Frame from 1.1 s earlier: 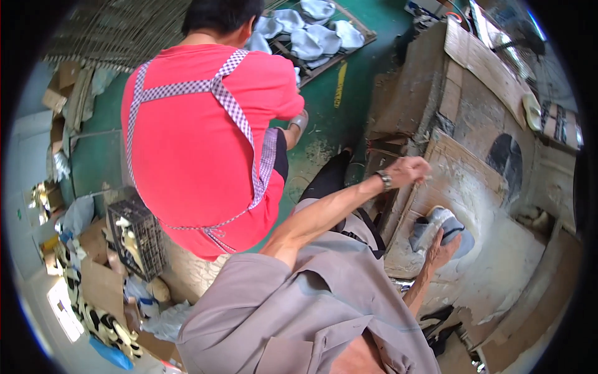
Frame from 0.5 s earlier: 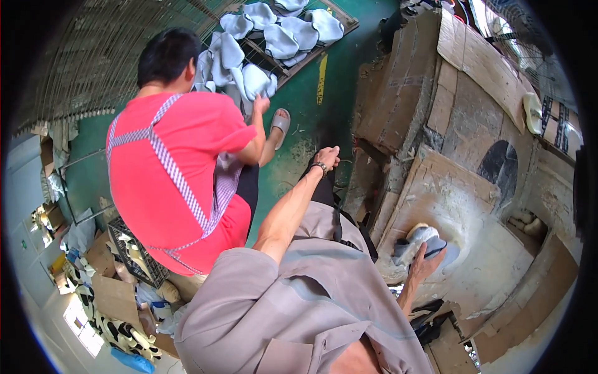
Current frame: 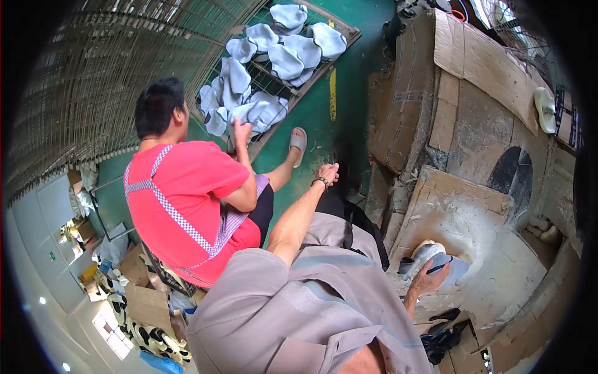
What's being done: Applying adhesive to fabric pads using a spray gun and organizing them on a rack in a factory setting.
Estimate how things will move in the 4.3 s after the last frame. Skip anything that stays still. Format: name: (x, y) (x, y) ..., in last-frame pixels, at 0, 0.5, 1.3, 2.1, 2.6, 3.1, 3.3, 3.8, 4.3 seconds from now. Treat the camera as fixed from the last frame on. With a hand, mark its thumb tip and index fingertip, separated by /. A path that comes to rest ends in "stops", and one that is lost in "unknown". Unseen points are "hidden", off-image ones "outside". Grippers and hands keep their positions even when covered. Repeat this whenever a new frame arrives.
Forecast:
left hand: (337, 163)/(337, 170) (336, 166)/(334, 172) (335, 179)/(333, 180) (334, 183)/(332, 184) (340, 188)/(337, 188) (339, 188)/(338, 189) unknown

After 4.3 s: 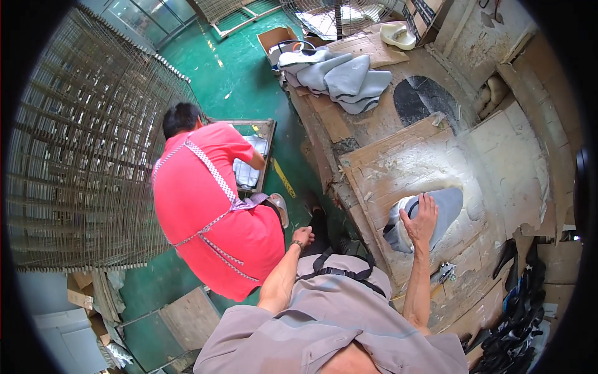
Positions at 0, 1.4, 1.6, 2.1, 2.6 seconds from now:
left hand: (310, 226)/(312, 229) (312, 262)/(312, 263) (302, 267)/(304, 268) (301, 286)/(301, 288) (292, 288)/(295, 289)
right hand: (404, 212)/(423, 196) (370, 287)/(366, 286) (371, 298)/(366, 296) (346, 299)/(346, 292) (360, 298)/(357, 293)

